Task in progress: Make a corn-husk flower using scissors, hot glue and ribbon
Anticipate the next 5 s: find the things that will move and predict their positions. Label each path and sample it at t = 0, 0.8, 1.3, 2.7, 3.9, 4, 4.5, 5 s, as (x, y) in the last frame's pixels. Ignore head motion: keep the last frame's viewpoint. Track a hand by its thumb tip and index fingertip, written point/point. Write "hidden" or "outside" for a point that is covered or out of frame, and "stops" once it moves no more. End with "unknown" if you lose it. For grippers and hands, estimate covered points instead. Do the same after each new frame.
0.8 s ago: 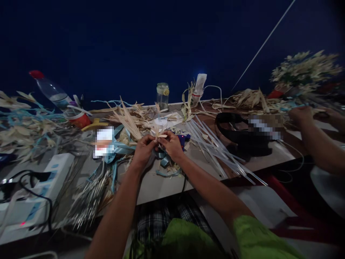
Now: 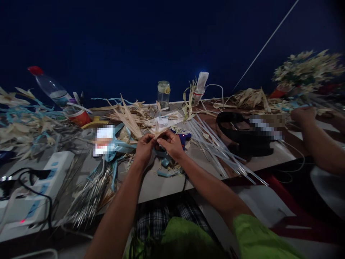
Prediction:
corn-husk flower on a stem: (160, 133) (171, 124) (182, 119) (184, 119) (183, 117) (181, 117) (174, 124) (169, 128)
light blue ribbon strip: (166, 165) (166, 165) (166, 165) (171, 151) (174, 144) (173, 145) (168, 149) (170, 149)
left hand: (159, 138)/(157, 141) (157, 138)/(157, 134) (149, 136)/(150, 133) (169, 158)/(164, 157) (152, 132)/(156, 140) (152, 131)/(157, 136) (159, 136)/(157, 130) (158, 136)/(157, 137)
right hand: (157, 139)/(158, 139) (169, 129)/(171, 131) (180, 122)/(180, 125) (180, 123)/(180, 125) (179, 122)/(180, 125) (178, 123)/(180, 125) (172, 129)/(174, 131) (167, 135)/(169, 136)

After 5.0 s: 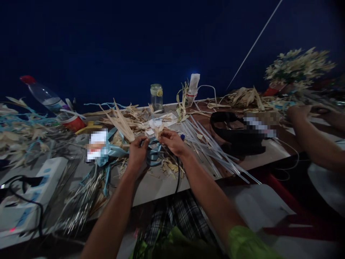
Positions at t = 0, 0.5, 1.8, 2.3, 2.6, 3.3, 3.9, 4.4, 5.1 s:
corn-husk flower on a stem: (158, 131) (160, 127) (152, 134) (144, 134) (149, 133) (147, 132) (147, 134) (149, 135) (145, 133)
left hand: (149, 140)/(149, 140) (143, 139)/(144, 135) (153, 139)/(152, 140) (147, 138)/(146, 138) (151, 140)/(152, 139) (150, 139)/(149, 138) (151, 142)/(150, 141) (152, 143)/(151, 145) (148, 140)/(145, 139)
right hand: (157, 138)/(159, 139) (160, 134)/(161, 136) (155, 139)/(155, 140) (159, 136)/(158, 134) (157, 138)/(158, 127) (158, 136)/(159, 135) (154, 140)/(154, 143) (154, 143)/(154, 146) (159, 133)/(158, 137)

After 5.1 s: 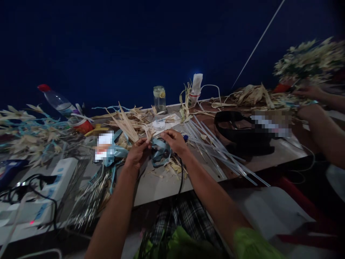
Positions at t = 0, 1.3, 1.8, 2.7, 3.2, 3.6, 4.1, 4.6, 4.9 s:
corn-husk flower on a stem: (148, 135) (143, 133) (142, 132) stops
light blue ribbon strip: (160, 150) (157, 152) (157, 152) (155, 149) (155, 153) stops
blue hot glue gun: (185, 138) hidden (181, 138) (173, 140) (168, 142) stops
left hand: (151, 141)/(148, 140) (145, 141)/(143, 139) (144, 140)/(143, 138) stops

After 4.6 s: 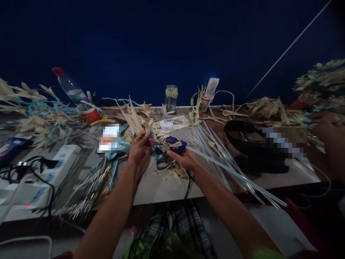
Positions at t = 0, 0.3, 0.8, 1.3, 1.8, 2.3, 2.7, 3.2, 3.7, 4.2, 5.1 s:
corn-husk flower on a stem: (148, 128) (149, 128) (149, 127) (149, 127) (148, 128) (148, 127) (151, 129) (152, 130) (154, 131) (156, 132) (163, 134)
blue hot glue gun: (177, 145) (178, 144) (178, 143) (178, 144) (178, 144) (184, 143) (191, 142) (188, 146) stops
left hand: (150, 134)/(147, 134) (151, 135)/(149, 134) (153, 135)/(150, 134) (151, 134)/(149, 134) (152, 134)/(149, 134) (150, 133)/(148, 134) (153, 135)/(150, 135) (153, 137)/(151, 136) (154, 137)/(153, 136) (157, 137)/(156, 136) (156, 136)/(158, 136)
right hand: (168, 151)/(168, 151) (169, 150)/(168, 150) (169, 150)/(168, 151) (169, 150)/(169, 151) (169, 150)/(169, 151) (173, 148)/(172, 147) (191, 131)/(184, 138) (194, 136)/(183, 144) (186, 138)/(186, 143) (162, 138)/(162, 137) (164, 136)/(165, 139)

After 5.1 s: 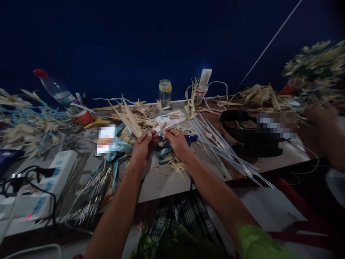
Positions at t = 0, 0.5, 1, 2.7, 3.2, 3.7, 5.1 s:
corn-husk flower on a stem: (161, 130) (157, 133) (155, 134) (154, 136) (157, 132) stops
left hand: (154, 133)/(156, 133) (160, 138)/(158, 136) (159, 137)/(158, 137) (160, 139)/(156, 139) (157, 139)/(159, 134) (162, 141)/(159, 137) (160, 142)/(156, 139)
right hand: (162, 132)/(163, 135) (161, 137)/(161, 141) (160, 140)/(159, 141) (158, 144)/(155, 140) (159, 141)/(160, 140) (159, 142)/(158, 141) (158, 141)/(159, 143)

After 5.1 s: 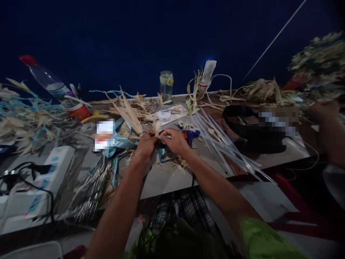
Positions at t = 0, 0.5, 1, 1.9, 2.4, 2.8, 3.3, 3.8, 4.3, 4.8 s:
corn-husk flower on a stem: (157, 129) (156, 130) (157, 131) (152, 132) (152, 132) (154, 133) (151, 131) (146, 129) stops
light blue ribbon strip: (163, 151) (164, 150) (165, 151) (163, 145) (167, 146) (168, 146) (166, 146) (165, 144) (166, 147) (165, 148)
blue hot glue gun: (190, 136) (190, 136) (190, 136) (190, 136) (190, 136) (190, 139) (196, 130) (192, 134) (187, 133) (182, 135)
left hand: (162, 137)/(157, 135) (161, 138)/(159, 135) (163, 135)/(159, 134) (161, 136)/(158, 135) (161, 138)/(155, 138) (163, 140)/(157, 139) (160, 137)/(155, 136) (157, 135)/(150, 136) stops
right hand: (160, 136)/(161, 139) (162, 139)/(159, 138) (162, 137)/(160, 137) (165, 128)/(166, 136) (196, 129)/(197, 138) (184, 136)/(193, 141) (195, 124)/(190, 128) (183, 137)/(178, 137) (178, 141)/(178, 140) (175, 144)/(172, 138)

